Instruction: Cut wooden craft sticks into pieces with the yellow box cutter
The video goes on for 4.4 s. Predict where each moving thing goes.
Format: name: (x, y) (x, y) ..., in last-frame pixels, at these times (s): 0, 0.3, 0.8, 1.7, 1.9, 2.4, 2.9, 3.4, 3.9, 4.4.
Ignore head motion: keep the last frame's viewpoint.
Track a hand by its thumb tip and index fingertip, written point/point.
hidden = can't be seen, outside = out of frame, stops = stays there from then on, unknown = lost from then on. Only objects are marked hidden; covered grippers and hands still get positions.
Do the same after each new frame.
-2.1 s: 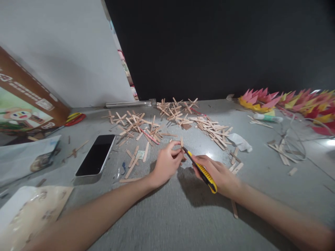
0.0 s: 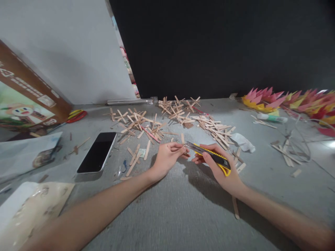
yellow box cutter: (210, 156) (211, 154) (210, 153) (220, 156) (215, 162) (205, 167) (201, 167) (201, 167) (202, 168) (227, 173)
short wooden craft stick: (183, 140) (183, 140) (182, 140) (185, 142) (188, 148) (194, 149) (194, 150) (193, 151) (194, 152) (184, 140)
left hand: (190, 147)/(186, 149) (189, 147)/(185, 149) (189, 146)/(184, 149) (191, 149)/(186, 150) (193, 153)/(189, 152) (192, 160)/(196, 154) (193, 160)/(197, 157) (193, 160)/(197, 156) (196, 160)/(196, 156) (191, 148)/(185, 150)
right hand: (204, 153)/(202, 150) (205, 151)/(201, 148) (205, 148)/(201, 147) (213, 150)/(209, 147) (206, 154)/(201, 147) (197, 158)/(194, 155) (198, 157)/(195, 157) (197, 159)/(194, 158) (197, 160)/(196, 162) (221, 171)/(208, 156)

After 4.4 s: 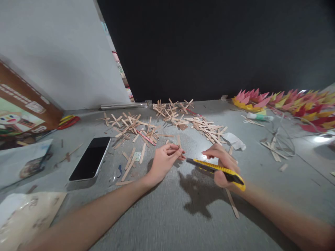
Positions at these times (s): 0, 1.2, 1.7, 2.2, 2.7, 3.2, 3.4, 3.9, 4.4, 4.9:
yellow box cutter: (219, 172) (202, 166) (200, 168) (203, 165) (206, 157) (206, 157) (206, 156) (208, 155) (227, 152) (215, 177)
short wooden craft stick: (178, 142) (179, 144) (177, 144) (177, 143) (177, 143) (177, 143) (176, 143) (177, 142) (181, 150) (184, 151)
left hand: (185, 149)/(179, 151) (183, 151)/(180, 147) (183, 151)/(180, 149) (184, 152)/(179, 149) (184, 150)/(178, 149) (184, 150)/(181, 152) (184, 150)/(180, 152) (184, 149)/(179, 151) (179, 149)/(178, 157) (182, 156)/(177, 161)
right hand: (213, 169)/(201, 156) (196, 164)/(187, 154) (195, 165)/(186, 154) (196, 163)/(187, 153) (198, 155)/(191, 148) (199, 155)/(191, 147) (199, 152)/(192, 147) (200, 151)/(193, 145) (222, 157)/(215, 156) (216, 191)/(217, 180)

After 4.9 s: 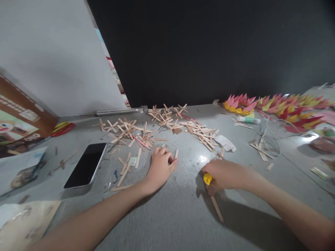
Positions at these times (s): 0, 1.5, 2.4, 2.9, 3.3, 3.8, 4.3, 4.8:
yellow box cutter: (208, 178) (202, 151) stops
short wooden craft stick: (176, 155) hidden (175, 164) stops
wooden craft stick: (126, 164) (126, 164) (131, 176) (138, 174) (146, 167) (143, 162) stops
left hand: (177, 159)/(172, 165) (199, 198)/(192, 177) (199, 199)/(193, 172) (199, 200)/(193, 172) (200, 199)/(192, 172) (200, 200)/(193, 172) (200, 199)/(194, 174) (195, 193)/(193, 170)
right hand: (209, 193)/(211, 182) (153, 156)/(146, 158) (141, 167)/(142, 166) (149, 166)/(145, 170) (154, 160)/(150, 164) (159, 158)/(157, 160) (184, 170)/(182, 171) (219, 175)/(213, 173)

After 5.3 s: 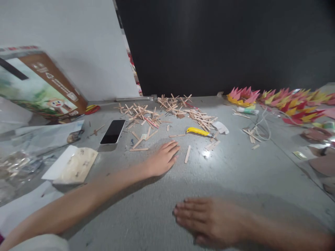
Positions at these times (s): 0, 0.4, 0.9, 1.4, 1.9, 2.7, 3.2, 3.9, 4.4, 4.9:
short wooden craft stick: (177, 136) (177, 136) (177, 136) (177, 136) (177, 136) (177, 135) (177, 136) (176, 134) (172, 131) (172, 131)
left hand: (178, 156)/(181, 148) (160, 151)/(165, 146) (130, 150)/(131, 151) (135, 150)/(135, 153) (136, 149)/(135, 152) (172, 137)/(173, 137) (175, 140)/(174, 142) (173, 138)/(170, 143) (169, 136)/(167, 141) (170, 134)/(167, 140)
right hand: (196, 244)/(175, 221) (193, 184)/(180, 169) (218, 164)/(209, 154) (217, 162)/(208, 153) (216, 163)/(206, 152) (201, 157)/(190, 149) (200, 157)/(189, 148) (202, 156)/(191, 148) (197, 162)/(185, 152) (196, 161)/(186, 148)

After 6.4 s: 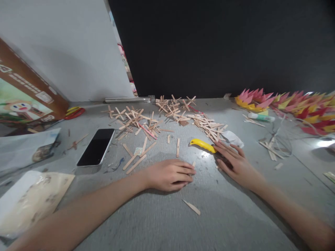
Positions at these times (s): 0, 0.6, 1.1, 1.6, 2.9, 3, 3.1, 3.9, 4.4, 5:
yellow box cutter: (204, 146) (207, 159) (207, 158) (207, 158) (206, 195) (206, 192) (205, 190) (205, 182) stops
short wooden craft stick: (178, 147) (178, 147) (178, 147) (178, 147) (172, 141) hidden hidden hidden hidden hidden
wide wooden craft stick: (193, 166) hidden hidden hidden (178, 152) (176, 149) (176, 150) hidden hidden hidden
thin wooden craft stick: hidden hidden hidden (207, 131) (187, 132) stops
left hand: (187, 184)/(196, 186) (187, 182)/(195, 185) (187, 178)/(194, 180) (185, 177)/(195, 179) (182, 158)/(182, 148) (179, 155)/(178, 143) (180, 156)/(179, 142) (183, 161)/(181, 153) (183, 161)/(183, 151) (182, 162)/(181, 154)
right hand: (219, 161)/(212, 146) (223, 162)/(216, 157) (223, 133)/(220, 132) (212, 132)/(211, 134) (211, 214)/(198, 207) (210, 209)/(198, 203) (210, 206)/(197, 201) (154, 138)/(157, 138) (153, 137)/(155, 135) (154, 142)/(153, 142)

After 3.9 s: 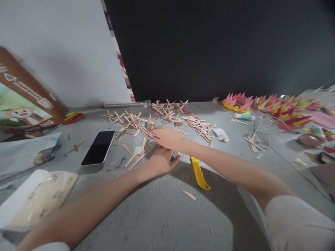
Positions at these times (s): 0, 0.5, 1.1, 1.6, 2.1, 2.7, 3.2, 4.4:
red and white striped straw: (146, 132) (144, 136) (142, 136) (205, 132) (199, 143) (196, 140) (201, 123) (194, 139)
left hand: (179, 157)/(177, 151) (179, 157)/(179, 149) (178, 158)/(177, 151) (180, 158)/(181, 146) stops
right hand: (153, 137)/(155, 138) (151, 137)/(153, 136) (153, 140)/(152, 141) (199, 146)/(201, 140) (204, 138)/(207, 139) (205, 134)/(212, 141) (205, 134)/(202, 132) (203, 140)/(194, 139)

